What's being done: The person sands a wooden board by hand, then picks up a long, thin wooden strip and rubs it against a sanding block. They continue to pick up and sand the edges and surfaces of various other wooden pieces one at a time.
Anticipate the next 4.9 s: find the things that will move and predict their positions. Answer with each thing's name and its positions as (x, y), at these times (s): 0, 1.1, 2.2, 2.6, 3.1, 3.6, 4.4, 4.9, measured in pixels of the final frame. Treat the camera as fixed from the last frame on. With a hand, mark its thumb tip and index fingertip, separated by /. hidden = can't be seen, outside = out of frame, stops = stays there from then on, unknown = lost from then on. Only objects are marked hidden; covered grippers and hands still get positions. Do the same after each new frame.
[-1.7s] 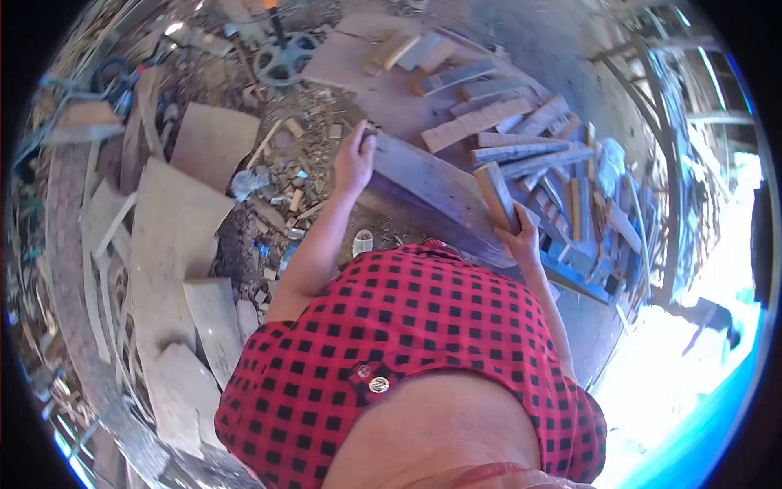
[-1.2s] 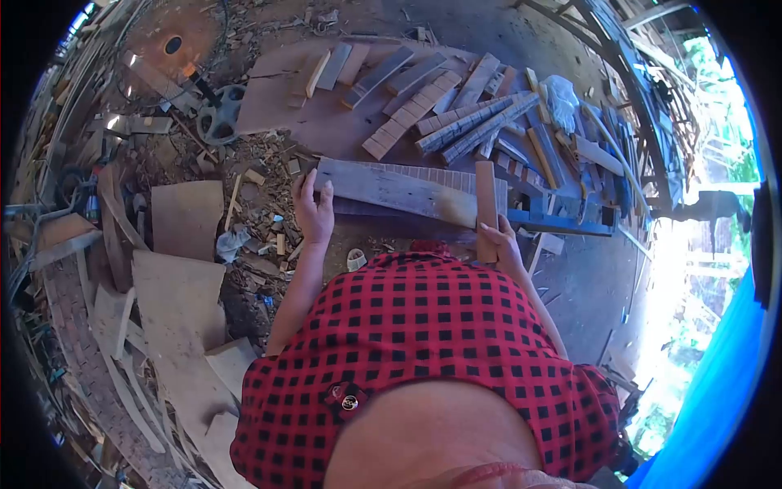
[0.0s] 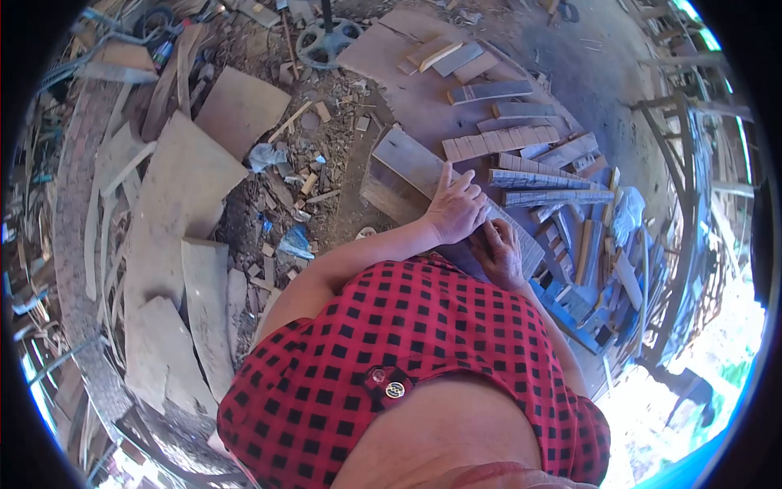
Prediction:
wooden sanding block: (470, 220) (467, 208) (501, 230) (384, 142) (475, 225) (391, 152) (450, 214) (395, 167)
flat gray wooden board: (419, 165) (427, 178) (437, 185) (434, 201) (428, 179) (438, 211) (413, 175) (425, 198)
left hand: (482, 211)/(481, 198) (380, 138)/(374, 128) (374, 147)/(372, 141) (371, 149)/(368, 139) (370, 148)/(367, 137) (367, 157)/(366, 139) (375, 163)/(369, 140) (376, 164)/(367, 144)
right hand: (477, 250)/(482, 218) (478, 240)/(480, 207) (507, 259)/(511, 233) (407, 171)/(398, 135) (490, 252)/(489, 225) (411, 178)/(403, 143) (443, 215)/(438, 187) (413, 187)/(403, 156)

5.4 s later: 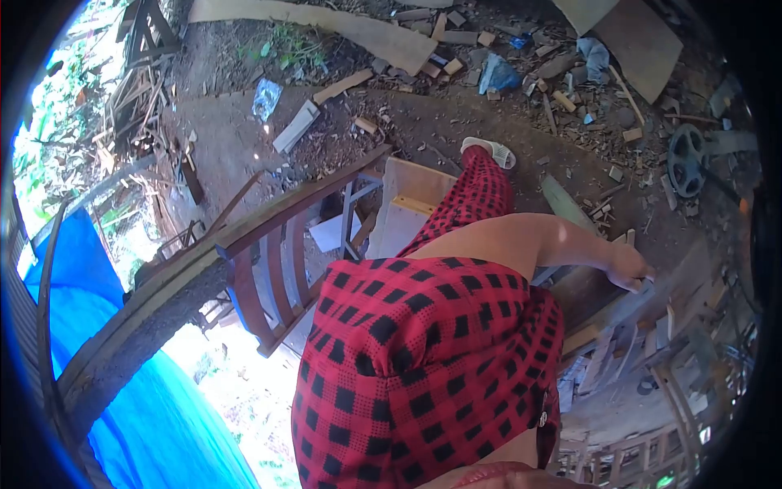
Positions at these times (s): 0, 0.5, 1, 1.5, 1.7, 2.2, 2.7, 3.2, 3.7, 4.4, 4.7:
wooden sanding block: (579, 339) (649, 303) (531, 367) (657, 311) (647, 322) (539, 367) (653, 314) (541, 365) (656, 315) (622, 347) (623, 346)
flat gray wooden board: (613, 313) (579, 344) (596, 338) (589, 325) (579, 330) (596, 336) (579, 328) (594, 337) (581, 322) (572, 323) (577, 318)
right hand: (583, 330)/(607, 337) (625, 312)/(652, 314) (509, 373)/(530, 380) (630, 320)/(660, 323) (618, 329)/(649, 332) (511, 372)/(536, 380) (627, 321)/(657, 324) (515, 371)/(540, 379) (629, 321)/(656, 324) (592, 349)/(620, 352) (597, 348)/(624, 347)

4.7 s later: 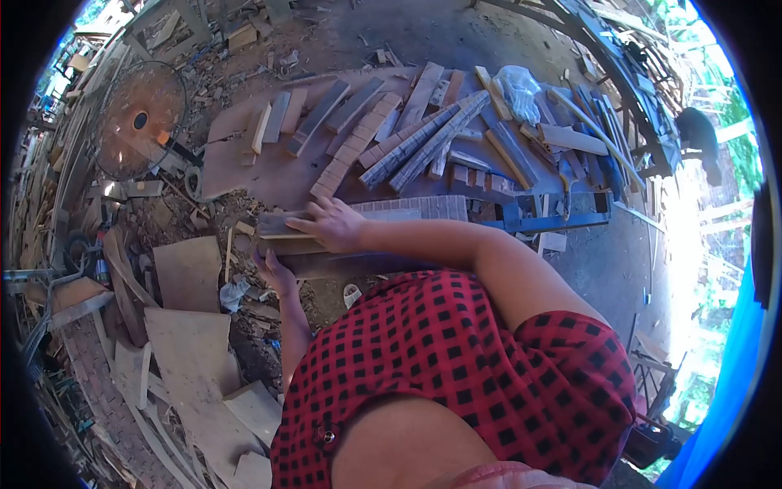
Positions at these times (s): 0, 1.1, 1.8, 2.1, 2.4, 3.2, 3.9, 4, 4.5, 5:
wooden sanding block: (291, 225) (512, 159) (503, 154) (503, 154) (503, 155) (536, 149) (631, 150) (627, 151) (629, 148) (622, 139)
flat gray wooden board: (342, 238) (335, 242) (333, 247) (337, 242) (340, 240) (405, 178) (509, 152) (507, 157) (515, 161) (504, 148)
long thin pale wooden strip: (600, 132) (600, 132) (600, 132) (600, 132) (600, 132) (600, 132) (600, 132) (604, 134) (602, 130) (587, 105)
left hand: (267, 250)/(256, 244) (366, 211)/(347, 193) (361, 208)/(350, 203) (364, 206)/(349, 200) (384, 225)/(364, 196) (460, 148)/(445, 141) (556, 145)/(543, 135) (553, 152)/(541, 141) (554, 150)/(547, 136) (577, 122)/(557, 109)
right hand: (320, 236)/(290, 221) (514, 185)/(522, 159) (510, 180)/(511, 155) (512, 178)/(512, 154) (512, 180)/(513, 153) (547, 173)/(550, 142) (631, 145)/(628, 147) (628, 144)/(625, 147) (629, 137)/(622, 143) (628, 133)/(616, 137)

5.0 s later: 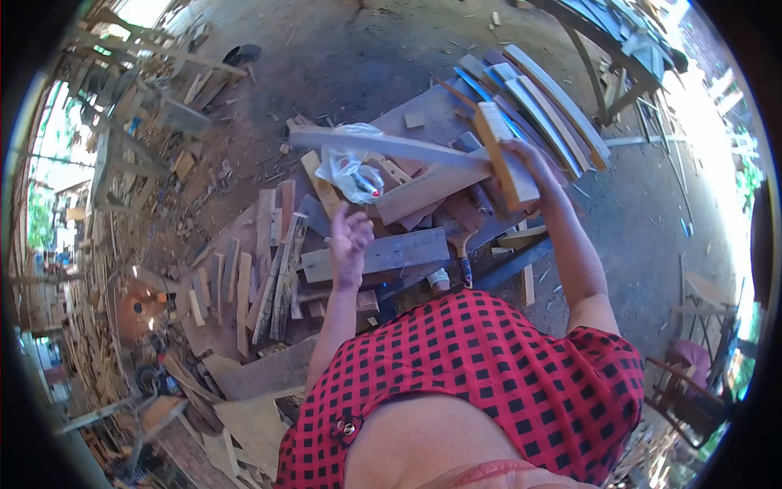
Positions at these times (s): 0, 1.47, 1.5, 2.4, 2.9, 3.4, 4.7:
wooden sanding block: (505, 155) (287, 370) (288, 368) (273, 384) (274, 380) (257, 389) (286, 382)
long thin pale wooden strip: (409, 149) (258, 380) (258, 380) (254, 404) (250, 419) stops
left hand: (366, 228)/(353, 206) (231, 381)/(221, 393) (232, 381)/(221, 392) (243, 392)/(233, 390) (260, 375)/(250, 371) (240, 382)/(232, 378) (269, 378)/(258, 374)
right hand: (507, 142)/(497, 151) (283, 378)/(290, 366) (284, 377)/(292, 365) (292, 384)/(265, 377) (296, 383)/(267, 378) (272, 390)/(247, 387) (309, 381)/(279, 379)

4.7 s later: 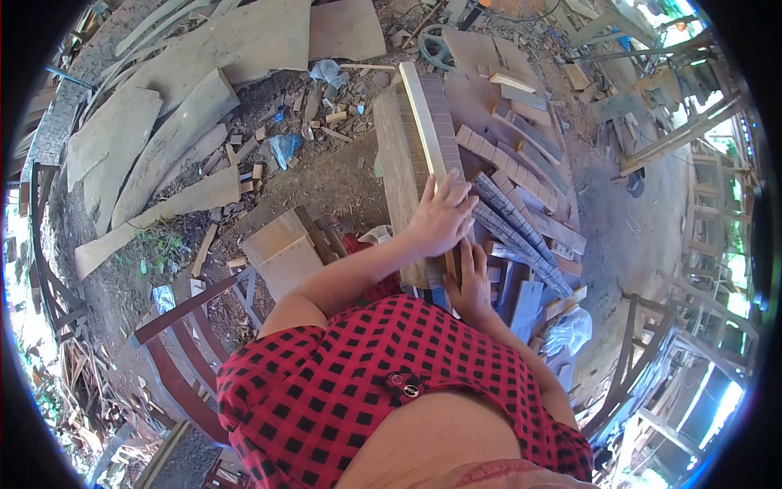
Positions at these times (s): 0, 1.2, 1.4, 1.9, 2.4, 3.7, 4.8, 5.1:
wooden sanding block: (456, 242) (459, 255) (459, 240) (425, 113) (458, 249) (469, 276) (457, 240) (451, 191)
left hand: (471, 222)/(473, 196) (472, 231)/(476, 206) (469, 216)/(474, 194) (434, 84)/(437, 73) (470, 227)/(473, 204) (484, 260)/(487, 245) (467, 202)/(467, 190) (460, 166)/(464, 149)
right hand: (449, 275)/(467, 239) (449, 290)/(468, 252) (451, 276)/(469, 237) (424, 142)/(433, 100) (448, 285)/(466, 247) (464, 309)/(480, 278) (453, 265)/(465, 226) (447, 229)/(458, 186)

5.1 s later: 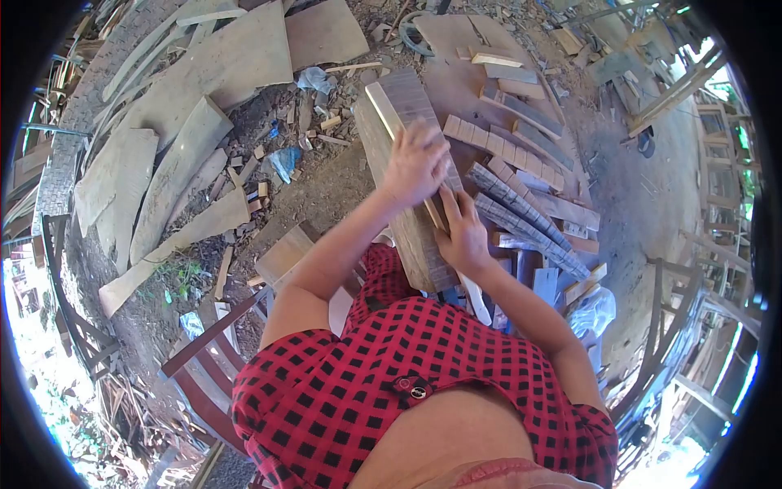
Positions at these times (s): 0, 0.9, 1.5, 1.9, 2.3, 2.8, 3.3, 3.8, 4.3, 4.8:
wooden sanding block: (440, 191) (456, 237) (373, 87) (451, 221) (454, 231) (427, 168) (468, 277) (434, 157) (484, 301) (423, 160)
long thin pale wooden strip: (431, 199) (431, 199) (417, 184) (428, 201) (424, 193) (438, 222) (444, 215) (446, 216) (447, 211) (441, 213)
left hand: (446, 162)/(447, 143) (466, 209)/(461, 176) (401, 160)/(379, 135) (395, 140)/(371, 115) (402, 125)/(382, 102) (393, 126)/(387, 104) (400, 108)/(382, 86) (387, 87)/(374, 71) (385, 83)/(374, 65) (383, 92)/(367, 73)
right hand: (441, 231)/(446, 185) (460, 273)/(466, 232) (383, 119)/(379, 79) (461, 256)/(463, 219) (460, 268)/(462, 231) (432, 210)/(433, 167) (472, 311)/(476, 280) (442, 199)/(442, 157) (483, 333)/(489, 308) (434, 199)/(430, 157)

